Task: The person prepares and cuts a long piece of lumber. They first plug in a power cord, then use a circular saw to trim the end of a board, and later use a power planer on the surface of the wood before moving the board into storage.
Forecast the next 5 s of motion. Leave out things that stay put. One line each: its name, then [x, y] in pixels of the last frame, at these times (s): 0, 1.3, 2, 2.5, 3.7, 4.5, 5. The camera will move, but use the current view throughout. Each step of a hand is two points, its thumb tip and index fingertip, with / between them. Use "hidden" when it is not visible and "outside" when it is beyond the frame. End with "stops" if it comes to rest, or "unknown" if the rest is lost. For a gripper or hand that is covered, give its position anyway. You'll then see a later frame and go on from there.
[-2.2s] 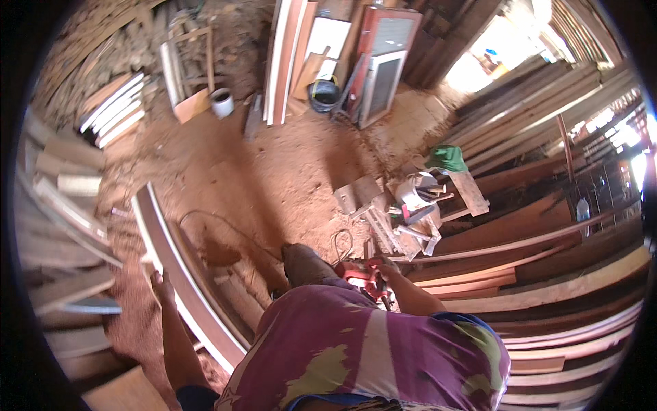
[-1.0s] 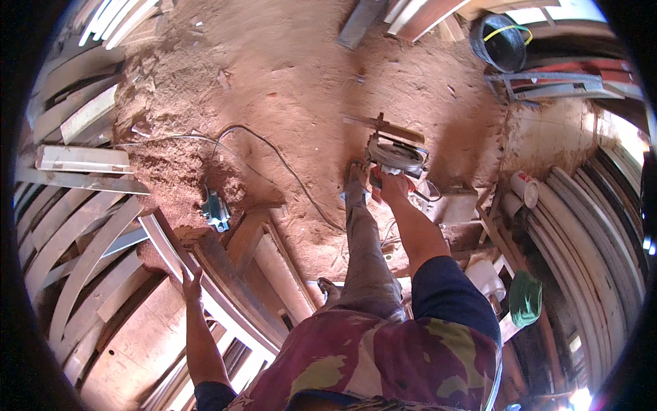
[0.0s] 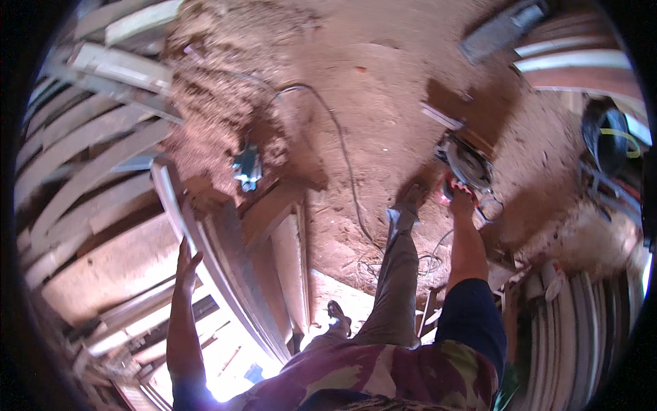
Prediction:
red and silver circular saw: [464, 166] hidden hidden hidden [464, 181] stops
teal power planer: [246, 167] [246, 167] [246, 167] [246, 167] [82, 184] [88, 276] [114, 277]
left hand: [202, 252]/[186, 234] [220, 239]/[215, 218] [189, 227]/[198, 238] [185, 227]/[195, 236] [168, 204]/[171, 195] unknown
right hand: [454, 202]/[457, 187] [459, 119]/[459, 116] [244, 60]/[249, 53] [278, 124]/[278, 124] [94, 123]/[101, 120] [115, 224]/[142, 222] [128, 233]/[164, 231]

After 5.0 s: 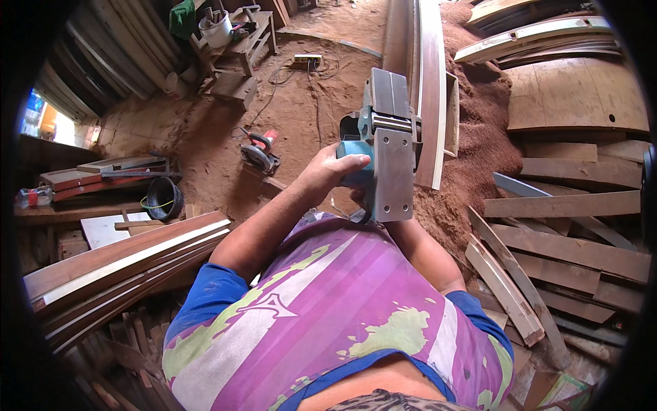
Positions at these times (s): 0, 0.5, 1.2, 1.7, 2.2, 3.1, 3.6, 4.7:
teal power planer: [384, 146] [383, 148] [386, 152] [404, 154] [389, 155] [395, 155] [461, 215] [405, 164]
left hand: [364, 156]/[367, 155] [378, 162]/[376, 159] [385, 166]/[383, 163] [383, 176]/[382, 160] [373, 122]/[375, 128] [384, 162]/[385, 125] [437, 146]/[426, 125] [411, 164]/[425, 117]
right hand: [369, 169]/[364, 160] [388, 157]/[367, 166] [378, 165]/[368, 176] [395, 166]/[376, 169] [387, 166]/[369, 169] [391, 163]/[374, 159] [465, 234]/[459, 225] [387, 174]/[390, 176]

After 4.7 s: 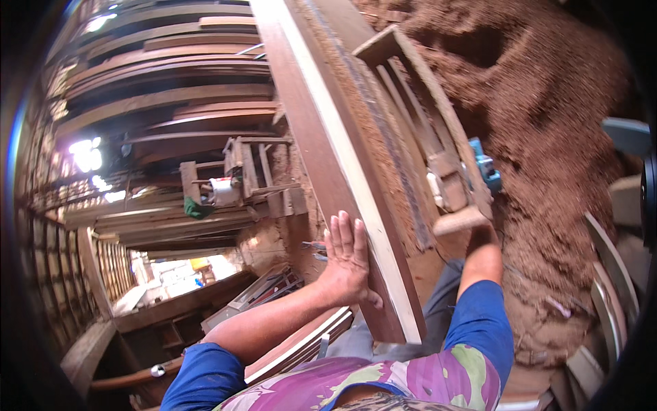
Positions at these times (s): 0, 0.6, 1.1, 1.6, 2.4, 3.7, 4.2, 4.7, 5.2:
long brown board with pale edges: [334, 164] [334, 164] [334, 164] [334, 164] [334, 164] [274, 4] [294, 46] [207, 6] [120, 59]
left hand: [379, 302]/[358, 221] [394, 297]/[377, 214] [317, 240]/[318, 222] [279, 226]/[282, 232] [272, 69]/[281, 77] [277, 0]/[282, 7] [279, 42]/[293, 43] [238, 45]/[248, 36] [208, 58]/[214, 51]
right hand: [468, 200]/[475, 196] [481, 250]/[488, 246] [493, 227]/[518, 222] [417, 133]/[450, 140] [373, 90]/[399, 87] [347, 57]/[377, 60] outside unknown

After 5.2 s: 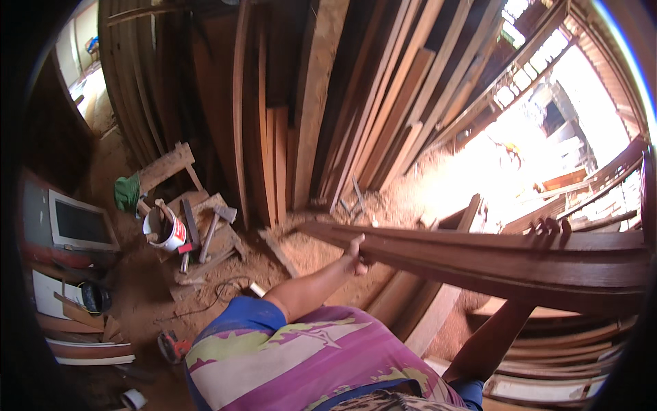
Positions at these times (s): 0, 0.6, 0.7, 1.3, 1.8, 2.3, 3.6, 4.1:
long brown board with pale edges: [483, 262] [482, 105] [480, 79] [495, 82] [455, 106] [473, 124] [339, 57] [340, 97]
left hand: [359, 232]/[366, 240] [323, 161]/[315, 174] [320, 121]/[296, 115] [328, 32]/[306, 12] [297, 109]/[274, 122] [325, 177]/[341, 187] [274, 312]/[270, 314] outside
right hand: [566, 262]/[566, 237] [523, 96]/[514, 83] [514, 82]/[505, 73] [514, 82]/[502, 74] [525, 70]/[519, 61] [519, 65]/[506, 57] [339, 4]/outside outside

